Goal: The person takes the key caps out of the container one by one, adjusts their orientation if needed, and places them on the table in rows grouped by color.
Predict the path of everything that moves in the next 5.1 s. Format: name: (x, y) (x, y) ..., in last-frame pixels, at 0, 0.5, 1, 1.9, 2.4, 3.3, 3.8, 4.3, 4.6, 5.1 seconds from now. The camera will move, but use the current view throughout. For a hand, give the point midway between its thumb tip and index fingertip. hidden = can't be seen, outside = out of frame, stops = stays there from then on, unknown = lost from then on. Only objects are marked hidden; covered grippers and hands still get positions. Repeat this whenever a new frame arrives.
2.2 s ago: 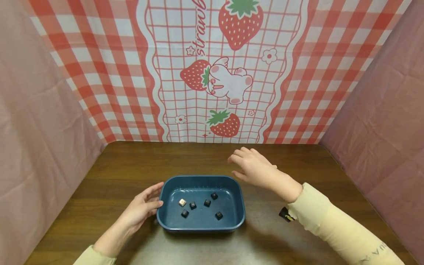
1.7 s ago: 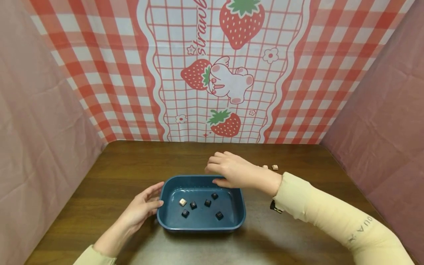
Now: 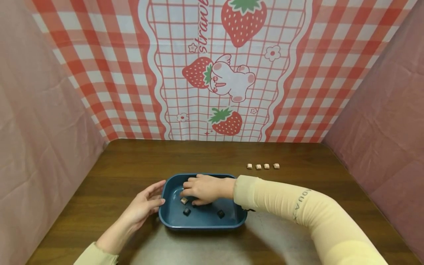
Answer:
pale pink keycap: (184, 200) (189, 205) (191, 207) (205, 195) (220, 181) (254, 157) (269, 154) (278, 156) (282, 158) (285, 162)
right hand: (190, 200) (194, 205) (196, 205) (209, 194) (225, 182) (258, 158) (273, 155) (282, 157) (286, 159) (288, 163)

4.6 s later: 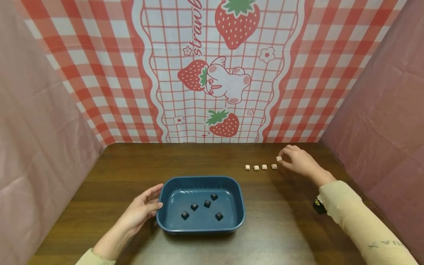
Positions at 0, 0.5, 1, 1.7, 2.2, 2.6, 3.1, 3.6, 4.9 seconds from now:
pale pink keycap: (279, 158) (282, 162) (282, 166) stops
right hand: (283, 159) (286, 163) (286, 167) (285, 160) (280, 156) (274, 156) (262, 159) (246, 173) (223, 214)

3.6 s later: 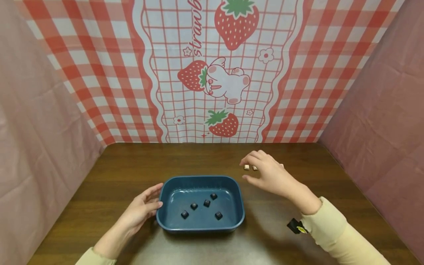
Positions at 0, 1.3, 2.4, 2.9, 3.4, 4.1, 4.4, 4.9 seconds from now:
black keycap: (219, 215) (218, 214) (222, 204) (229, 184) (238, 173) (248, 173) stops
right hand: (246, 172) (222, 214) (226, 205) (233, 186) (242, 174) (251, 174) stops

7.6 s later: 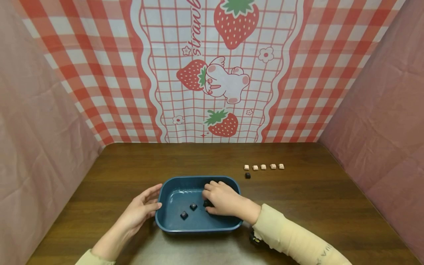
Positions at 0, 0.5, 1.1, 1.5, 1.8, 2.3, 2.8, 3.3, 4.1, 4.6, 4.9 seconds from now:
black keycap: (207, 203) (208, 203) (213, 197) (221, 188) (226, 182) (240, 174) (250, 170) (256, 171) (256, 173) stops
right hand: (209, 204) (210, 204) (214, 199) (222, 190) (228, 184) (242, 175) (252, 171) (257, 172) (258, 174) (257, 172) (255, 170)

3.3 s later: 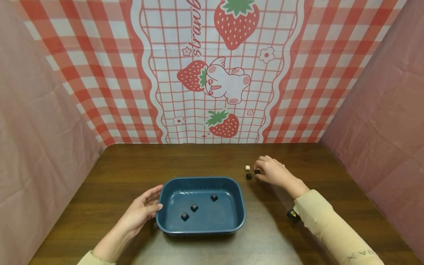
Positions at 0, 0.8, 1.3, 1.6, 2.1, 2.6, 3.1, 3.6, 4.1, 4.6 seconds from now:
right hand: (258, 173) (259, 175) (258, 173) (256, 171) (249, 171) (236, 178) (224, 190) (217, 197) stops

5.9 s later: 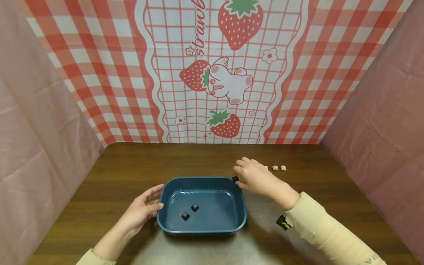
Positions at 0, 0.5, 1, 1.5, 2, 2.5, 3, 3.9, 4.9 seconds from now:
black keycap: (236, 179) (250, 170) (260, 168) (265, 171) (267, 174) (266, 175) hidden hidden (266, 176)
right hand: (240, 179) (254, 170) (264, 169) (268, 172) (270, 174) (269, 173) (265, 172) (248, 173) (213, 195)

